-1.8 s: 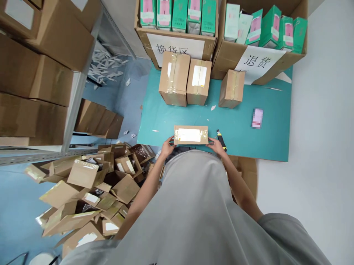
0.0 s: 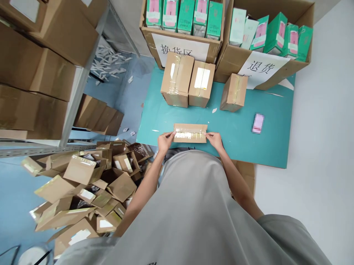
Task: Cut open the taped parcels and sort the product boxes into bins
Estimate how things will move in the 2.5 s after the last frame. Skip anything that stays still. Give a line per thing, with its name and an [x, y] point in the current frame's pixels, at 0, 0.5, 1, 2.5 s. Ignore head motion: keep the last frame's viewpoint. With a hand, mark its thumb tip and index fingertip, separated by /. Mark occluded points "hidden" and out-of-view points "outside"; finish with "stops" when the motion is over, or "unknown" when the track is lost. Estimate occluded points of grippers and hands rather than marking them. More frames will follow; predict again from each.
small oblong taped cardboard parcel: [190, 133] [190, 134] [189, 132] [199, 133]
left hand: [175, 132]/[175, 133] [175, 143]/[176, 136] [174, 133]/[174, 135] [194, 141]/[193, 133]
right hand: [203, 132]/[203, 136] [203, 144]/[203, 138] [203, 133]/[204, 140] [211, 134]/[209, 136]

